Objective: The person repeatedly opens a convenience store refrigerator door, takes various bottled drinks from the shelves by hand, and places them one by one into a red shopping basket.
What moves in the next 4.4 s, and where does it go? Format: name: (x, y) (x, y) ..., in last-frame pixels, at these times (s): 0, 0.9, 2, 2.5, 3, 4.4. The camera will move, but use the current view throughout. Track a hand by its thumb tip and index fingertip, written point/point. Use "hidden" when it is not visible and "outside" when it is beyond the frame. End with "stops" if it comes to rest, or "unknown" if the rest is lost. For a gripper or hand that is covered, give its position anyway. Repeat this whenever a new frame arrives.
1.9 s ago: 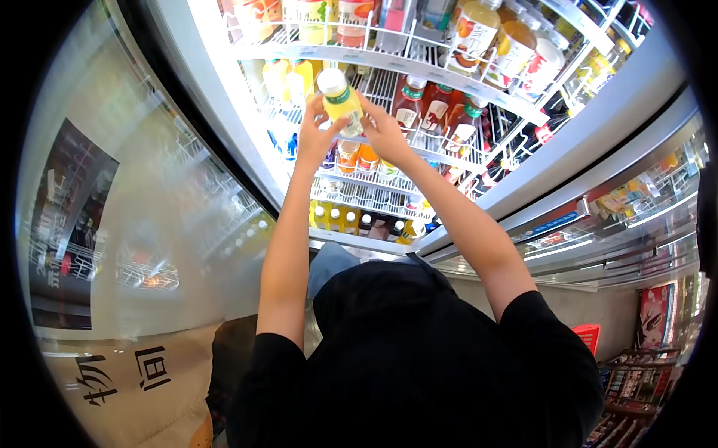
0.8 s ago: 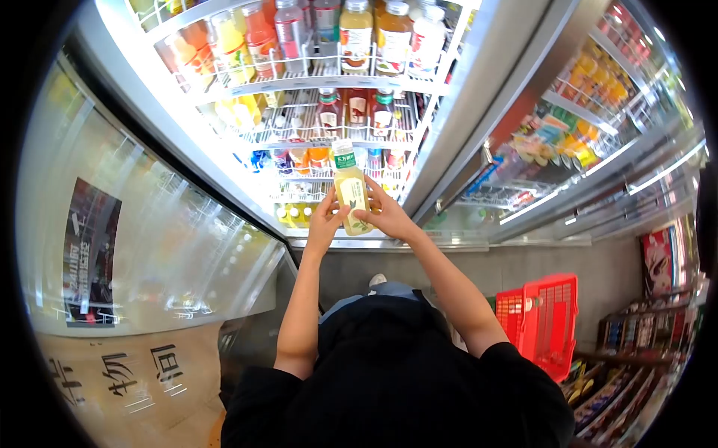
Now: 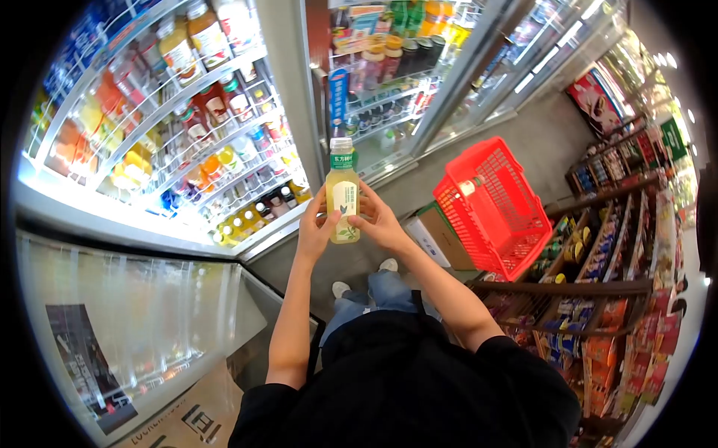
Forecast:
glass refrigerator door: (140, 319) (140, 319) (140, 319) (140, 319) (140, 319) (145, 114)
pale yellow tea bottle: (342, 194) (511, 185) (488, 203) (486, 203) (484, 210) (484, 210)
left hand: (338, 212)/(326, 186) (498, 197)/(495, 177) (484, 207)/(479, 207) (483, 199)/(481, 201) (497, 153)/(500, 151) (291, 80)/(300, 104)
right hand: (351, 220)/(360, 179) (503, 205)/(510, 186) (483, 210)/(484, 209) (479, 214)/(480, 215) (525, 162)/(517, 155) (361, 126)/(349, 124)

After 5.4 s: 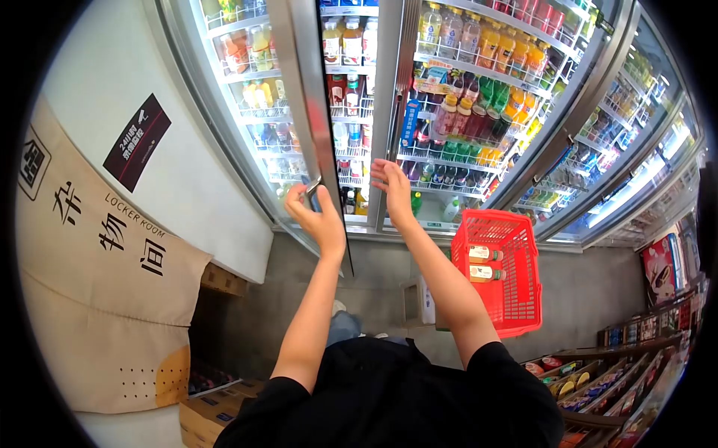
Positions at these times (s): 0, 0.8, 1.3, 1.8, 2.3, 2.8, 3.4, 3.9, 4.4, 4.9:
glass refrigerator door: (275, 134) (262, 132) (177, 167) (177, 196) stops
red tea bottle with horse label: (316, 94) (316, 94) (316, 94) (316, 94) (316, 94) (316, 96) (315, 97) (301, 100) (314, 134) (367, 160)
left hand: (320, 189)/(309, 190) (314, 153)/(328, 159) (254, 184)/(266, 185) (296, 151)/(302, 155) (297, 116)/(300, 112) (314, 99)/(315, 90) (317, 98)/(314, 89) (308, 107)/(303, 97) (318, 144)/(312, 131) (364, 168)/(365, 155)
right hand: (390, 162)/(377, 160) (369, 157)/(355, 155) (349, 153)/(336, 152) (343, 146)/(336, 146) (335, 105)/(335, 102) (326, 101)/(330, 92) (323, 106)/(327, 94) (315, 111)/(311, 95) (323, 150)/(327, 134) (367, 185)/(378, 164)

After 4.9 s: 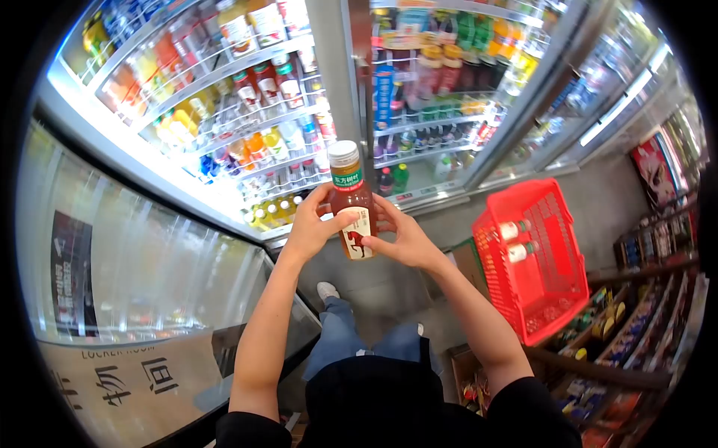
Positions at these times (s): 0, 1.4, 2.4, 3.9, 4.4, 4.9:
glass refrigerator door: (146, 280) (146, 280) (146, 280) (146, 280) (194, 85) (200, 97)
red tea bottle with horse label: (352, 205) (540, 276) (518, 273) (528, 272) stops
left hand: (351, 214)/(343, 184) (539, 280)/(538, 274) (512, 277)/(511, 271) (361, 143)/(350, 138) (326, 60)/(347, 88) (324, 66)/(333, 87)
right hand: (365, 241)/(368, 195) (539, 285)/(537, 281) (513, 276)/(508, 280) (483, 178)/(465, 174) (422, 126)/(407, 128) (401, 121)/(384, 121)

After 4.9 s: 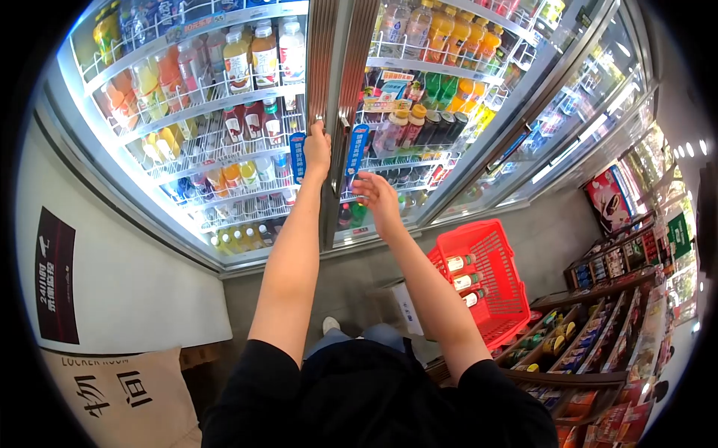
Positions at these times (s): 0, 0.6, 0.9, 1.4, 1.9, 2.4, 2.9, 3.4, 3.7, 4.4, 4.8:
glass refrigerator door: (213, 134) (209, 153) (209, 197) (196, 279) (191, 251) (123, 283) (135, 277) stops
dark brown tea bottle: (273, 122) (273, 122) (273, 122) (273, 122) (273, 122) (273, 122) (273, 122) (273, 122) (272, 123) (268, 129) (262, 149)
left hand: (317, 122)/(322, 142) (317, 173)/(324, 203) (304, 244)/(327, 269) (336, 266)/(343, 261) (277, 278)/(292, 271) (260, 313)/(269, 303) (266, 186)/(273, 185) (256, 137)/(254, 131) (274, 130)/(265, 118) (273, 136)/(266, 122) (264, 162)/(258, 152)
right hand: (375, 178)/(361, 176) (381, 187)/(365, 181) (386, 226)/(366, 217) (393, 262)/(370, 252) (363, 257)/(339, 246) (375, 251)/(355, 240) (303, 180)/(295, 174) (287, 130)/(283, 127) (284, 117)/(282, 119) (280, 131)/(277, 118) (268, 165)/(269, 145)

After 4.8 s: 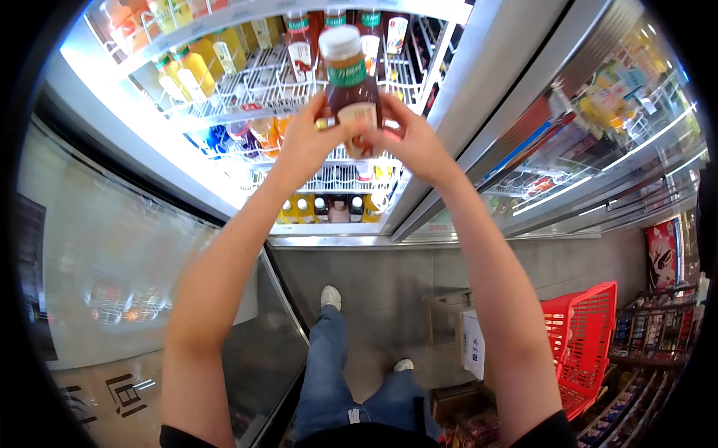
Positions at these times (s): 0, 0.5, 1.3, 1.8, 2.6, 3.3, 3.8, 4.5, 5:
glass refrigerator door: (123, 269) (123, 269) (123, 269) (123, 269) (123, 269) (123, 269) (123, 269) (123, 269) outside
dark brown tea bottle: (353, 99) (522, 230) (634, 392) (611, 390) (568, 390) (563, 398) stops
left hand: (357, 125)/(344, 102) (509, 262)/(483, 205) (626, 396)/(628, 372) (605, 394)/(610, 370) (561, 390)/(557, 382) (569, 381)/(566, 379) (647, 319)/(645, 316) (550, 232)/(524, 201) (536, 73)/(533, 137)
right hand: (365, 134)/(371, 93) (527, 293)/(526, 217) (622, 405)/(630, 378) (601, 395)/(603, 383) (562, 392)/(552, 393) (583, 387)/(579, 387) (646, 341)/(645, 330) (640, 272)/(623, 252) (629, 225)/(610, 207)

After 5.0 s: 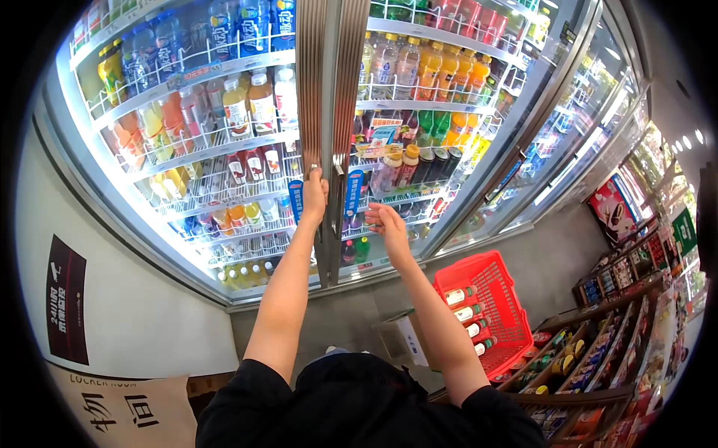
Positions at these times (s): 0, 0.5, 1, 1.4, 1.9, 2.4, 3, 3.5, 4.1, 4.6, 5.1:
glass refrigerator door: (213, 157) (217, 183) (227, 282) (236, 387) (161, 346) (113, 353) (89, 335) stops
left hand: (318, 169)/(322, 194) (317, 178)/(323, 204) (308, 290)/(316, 313) (311, 399)/(305, 402) (266, 306)/(268, 308) (192, 362)/(198, 362) (146, 314)/(150, 314) (149, 259)/(151, 258) (127, 217)/(130, 216) (108, 161)/(113, 157) (108, 146)/(117, 144)
right hand: (383, 209)/(372, 206) (370, 234)/(359, 230) (389, 269)/(372, 264) (360, 307)/(343, 302) (305, 294)/(289, 289) (225, 297)/(214, 292) (201, 281)/(194, 280) (182, 234)/(176, 236) (167, 174)/(161, 177) (132, 145)/(132, 139) (129, 149)/(133, 131)

